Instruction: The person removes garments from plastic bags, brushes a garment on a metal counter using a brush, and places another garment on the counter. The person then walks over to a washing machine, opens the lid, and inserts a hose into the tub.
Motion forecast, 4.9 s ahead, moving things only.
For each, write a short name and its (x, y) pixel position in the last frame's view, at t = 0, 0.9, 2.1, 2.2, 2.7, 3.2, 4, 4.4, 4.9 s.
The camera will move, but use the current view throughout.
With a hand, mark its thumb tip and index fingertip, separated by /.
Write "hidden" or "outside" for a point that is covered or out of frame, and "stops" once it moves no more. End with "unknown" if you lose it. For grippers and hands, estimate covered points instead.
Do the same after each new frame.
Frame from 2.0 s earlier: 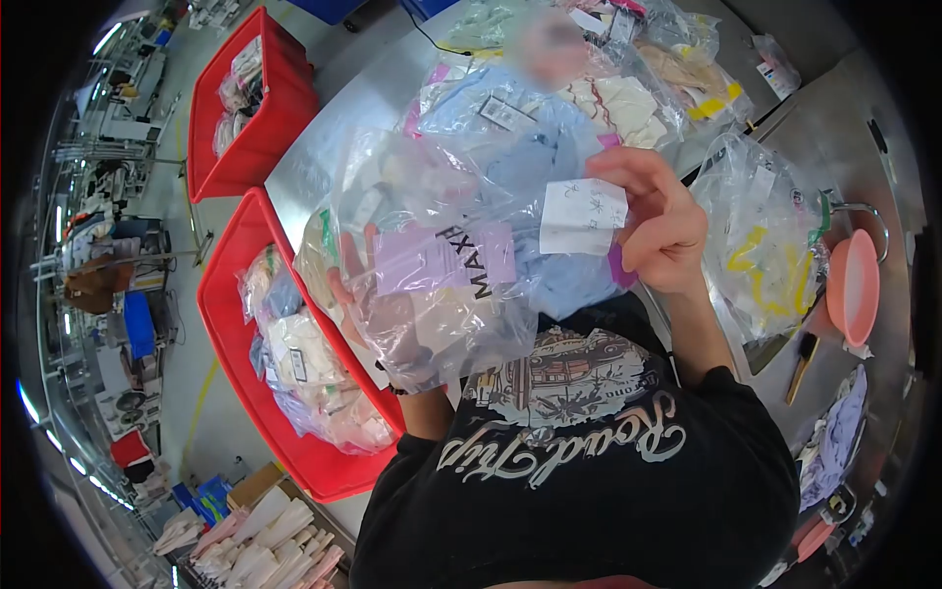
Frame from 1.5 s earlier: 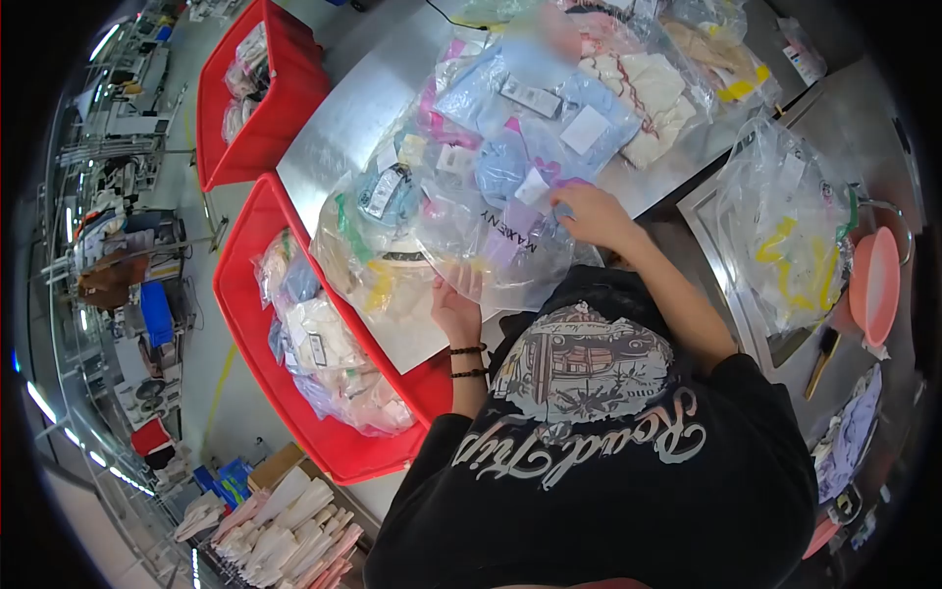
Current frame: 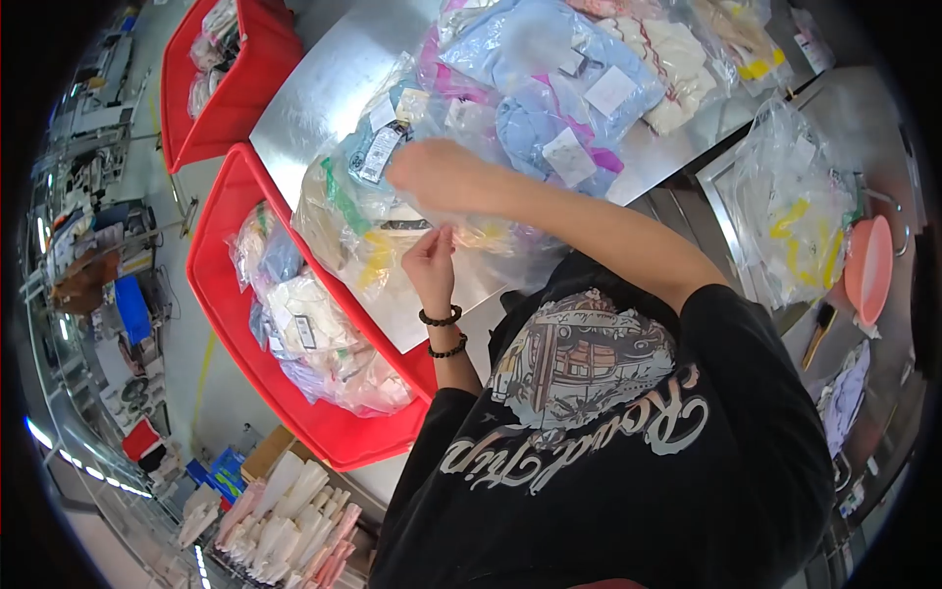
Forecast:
clear plastic bag with pink zip strip: (508, 184) (430, 102) (828, 216) (806, 207) (791, 215) (791, 215) hidden hidden hidden
light blue garment: (545, 135) (408, 76) (605, 140) (606, 130) (615, 131) (699, 261) (701, 465) (693, 506) (772, 520)
left hand: (445, 233)/(449, 236) (470, 234)/(468, 221) (594, 110)/(576, 98) (597, 100)/(578, 89) (566, 122)/(595, 112) (675, 245)/(688, 248) (688, 424)/(697, 419) (722, 441)/(722, 443) (807, 485)/(810, 485)
right hand: (421, 181)/(411, 177) (615, 27)/(598, 34) (815, 222)/(841, 215) (771, 195)/(792, 183) (751, 199)/(756, 185) (704, 312)/(711, 304) (715, 528)/(719, 522) (661, 562)/(666, 558) (715, 548)/(715, 546)

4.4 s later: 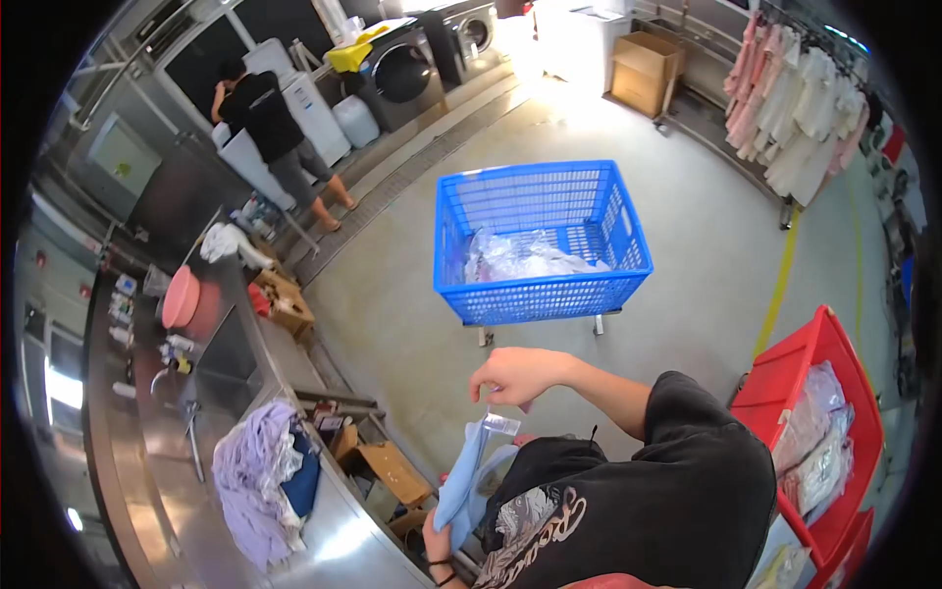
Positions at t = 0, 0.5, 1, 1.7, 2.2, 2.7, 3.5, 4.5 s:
light blue garment: (468, 479) (269, 488) (213, 464) (262, 465) (257, 466) (223, 433) hidden hidden
left hand: (449, 523)/(440, 510) (265, 530)/(249, 516) (207, 504)/(189, 494) (296, 486)/(302, 492) (268, 519)/(265, 518) (263, 381)/(259, 369) (359, 144)/(362, 141) outside
right hand: (488, 397)/(476, 399) (339, 386)/(339, 386) (265, 399)/(262, 397) (326, 388)/(326, 389) (370, 363)/(373, 364) (412, 300)/(408, 294) (446, 211)/(464, 189) (522, 113)/(523, 116)

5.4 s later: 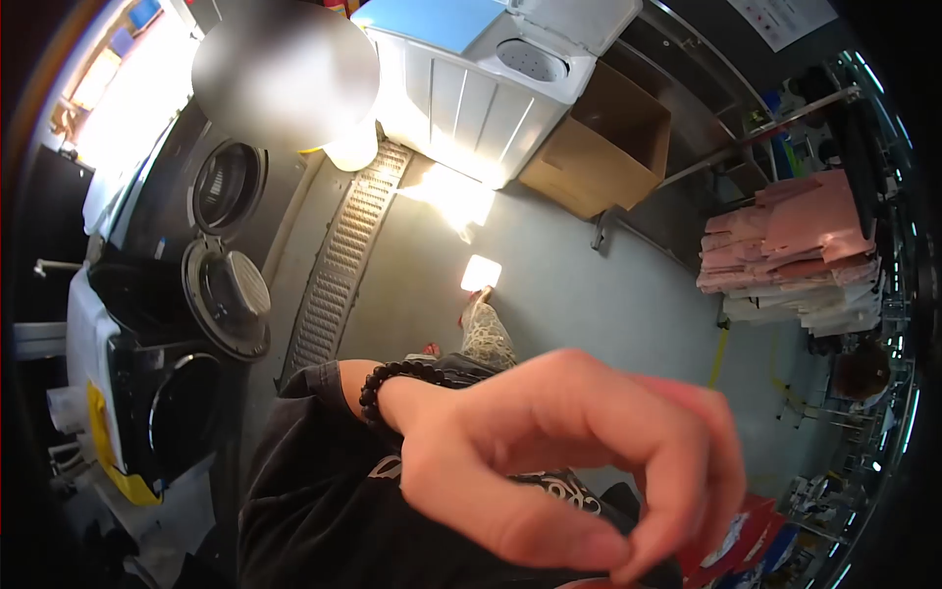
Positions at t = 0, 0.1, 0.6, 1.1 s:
yellow hose: hidden hidden (366, 0) (352, 22)
left hand: (636, 517)/(622, 531) (638, 243)/(623, 262) (406, 64)/(409, 71) (355, 45)/(353, 48)
right hand: (530, 348)/(530, 350) (543, 328)/(544, 331) (503, 116)/(510, 119) (409, 43)/(402, 25)

